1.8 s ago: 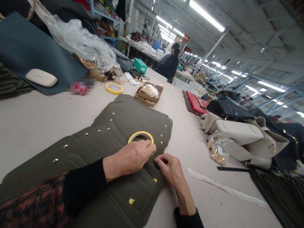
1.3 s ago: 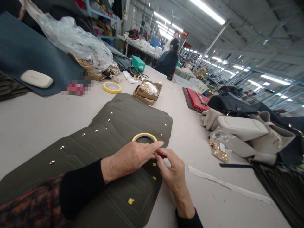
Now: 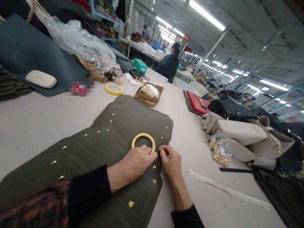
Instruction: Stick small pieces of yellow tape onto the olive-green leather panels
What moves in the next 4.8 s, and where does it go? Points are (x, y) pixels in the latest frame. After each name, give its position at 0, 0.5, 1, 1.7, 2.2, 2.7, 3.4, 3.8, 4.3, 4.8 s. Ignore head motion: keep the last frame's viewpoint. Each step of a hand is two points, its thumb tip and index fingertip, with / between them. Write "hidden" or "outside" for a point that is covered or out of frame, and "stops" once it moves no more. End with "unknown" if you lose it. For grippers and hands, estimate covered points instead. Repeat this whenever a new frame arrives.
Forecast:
yellow tape roll: (143, 143) (140, 144) (143, 139) (142, 143) (141, 145) (139, 140) (134, 139) (142, 143) stops
left hand: (150, 158)/(150, 161) (147, 154)/(149, 157) (150, 153)/(152, 154) (150, 154)/(150, 158) (152, 155)/(150, 159) (145, 153)/(147, 155) (146, 153)/(145, 154) (151, 157)/(150, 154) (152, 160)/(160, 149) (151, 154)/(150, 157)
right hand: (161, 149)/(160, 148) (161, 149)/(159, 149) (162, 157)/(158, 160) (158, 157)/(155, 158) (155, 154)/(154, 155) (155, 160)/(153, 164) (154, 162)/(151, 164) unknown

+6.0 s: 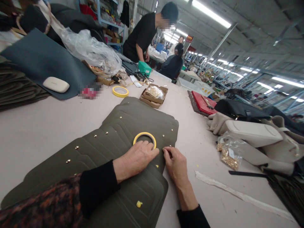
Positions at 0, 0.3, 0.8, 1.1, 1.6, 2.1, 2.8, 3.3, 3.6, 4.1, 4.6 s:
yellow tape roll: (145, 142) (144, 138) (151, 141) (152, 142) (148, 141) (144, 135) (140, 138) (140, 139) (141, 137) (149, 141) (148, 141)
left hand: (150, 154)/(152, 156) (154, 152)/(154, 153) (158, 155)/(167, 146) (158, 155)/(162, 151) (159, 152)/(158, 156) (150, 147)/(151, 149) (146, 151)/(148, 153) (146, 153)/(147, 153) (147, 149)/(150, 150) (155, 154)/(165, 142) (154, 151)/(156, 153)
right hand: (166, 150)/(164, 151) (162, 156)/(160, 160) (164, 155)/(161, 151) (164, 155)/(160, 155) (166, 149)/(164, 151) (163, 147)/(161, 148) (158, 156)/(155, 158) (159, 158)/(156, 160) (157, 156)/(155, 160) (164, 154)/(160, 151) (163, 154)/(158, 154)

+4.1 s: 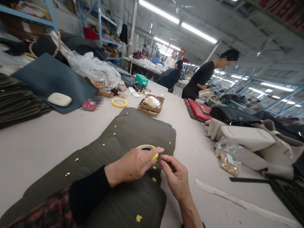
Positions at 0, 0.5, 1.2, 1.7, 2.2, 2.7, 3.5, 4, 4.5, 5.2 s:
yellow tape roll: (147, 151) (146, 151) (148, 145) (143, 147) (140, 147) (142, 141) (149, 149) (150, 148) (148, 148) (145, 152)
left hand: (153, 164)/(162, 151) (152, 161)/(153, 163) (155, 155)/(155, 158) (151, 159)/(151, 161) (148, 158)/(149, 160) (150, 150)/(152, 153) (156, 159)/(160, 155) (157, 160)/(161, 154) (157, 160)/(157, 164) (151, 164)/(153, 166)
right hand: (162, 163)/(158, 160) (161, 163)/(156, 164) (165, 149)/(164, 150) (160, 150)/(158, 150) (162, 152)/(160, 152) (158, 160)/(155, 164) (166, 161)/(162, 161) (164, 160)/(160, 161) (165, 156)/(164, 158) (166, 174)/(165, 180)

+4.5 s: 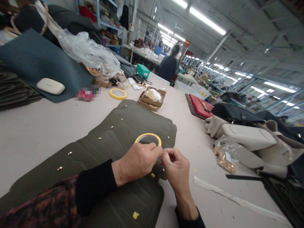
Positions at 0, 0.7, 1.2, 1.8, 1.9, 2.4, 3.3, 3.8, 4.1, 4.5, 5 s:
yellow tape roll: (148, 142) (145, 146) (146, 144) (148, 145) (151, 149) (152, 149) (146, 139) (146, 140) (145, 139) (145, 139) (150, 141)
left hand: (157, 155)/(157, 160) (150, 159)/(152, 161) (151, 156)/(152, 159) (155, 158)/(155, 159) (158, 161)/(161, 162) (159, 165)/(166, 156) (153, 153)/(155, 154) (152, 152)/(153, 153) (152, 151)/(153, 153) (156, 150)/(155, 151) (157, 152)/(160, 152)
right hand: (166, 152)/(164, 154) (166, 169)/(164, 174) (168, 173)/(165, 175) (165, 169)/(163, 174) (166, 168)/(163, 171) (166, 165)/(161, 165) (171, 152)/(170, 154) (168, 150)/(170, 147) (170, 154)/(168, 154) (168, 150)/(171, 145) (167, 160)/(164, 160)

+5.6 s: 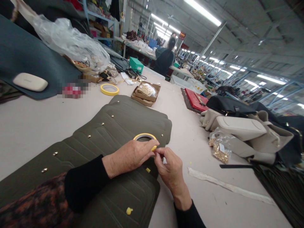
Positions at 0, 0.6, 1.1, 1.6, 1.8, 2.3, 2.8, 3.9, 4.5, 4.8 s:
yellow tape roll: (145, 141) (143, 139) (139, 135) (138, 135) (138, 136) (138, 135) (145, 139) (142, 140) (140, 135) (140, 136)
left hand: (152, 153)/(157, 148) (152, 149)/(150, 153) (147, 148)/(148, 148) (146, 148)/(147, 148) (146, 148)/(147, 148) (148, 148)/(147, 149) (152, 151)/(160, 146) (150, 151)/(152, 153) (147, 148)/(148, 150) (146, 149)/(148, 151)
right hand: (159, 153)/(154, 155) (165, 143)/(163, 145) (162, 146)/(161, 146) (159, 151)/(157, 152) (163, 151)/(163, 147) (159, 151)/(157, 152) (164, 151)/(160, 148) (159, 154)/(156, 154) (161, 146)/(160, 148) (160, 145)/(157, 147)

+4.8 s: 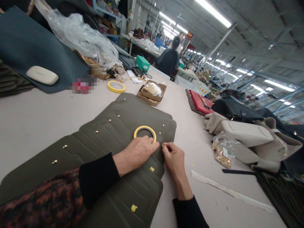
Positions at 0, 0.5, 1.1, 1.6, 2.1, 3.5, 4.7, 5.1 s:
left hand: (151, 148)/(153, 150) (149, 146)/(151, 148) (149, 147)/(150, 149) (153, 145)/(153, 147) (157, 150)/(163, 141) (148, 143)/(149, 146) (147, 150)/(147, 151) (152, 148)/(161, 142)
right hand: (164, 145)/(162, 147) (165, 147)/(162, 148) (163, 147)/(160, 148) (162, 152)/(160, 155) (163, 150)/(159, 149) (162, 147)/(164, 140) (161, 145)/(159, 147) (165, 148)/(162, 144)

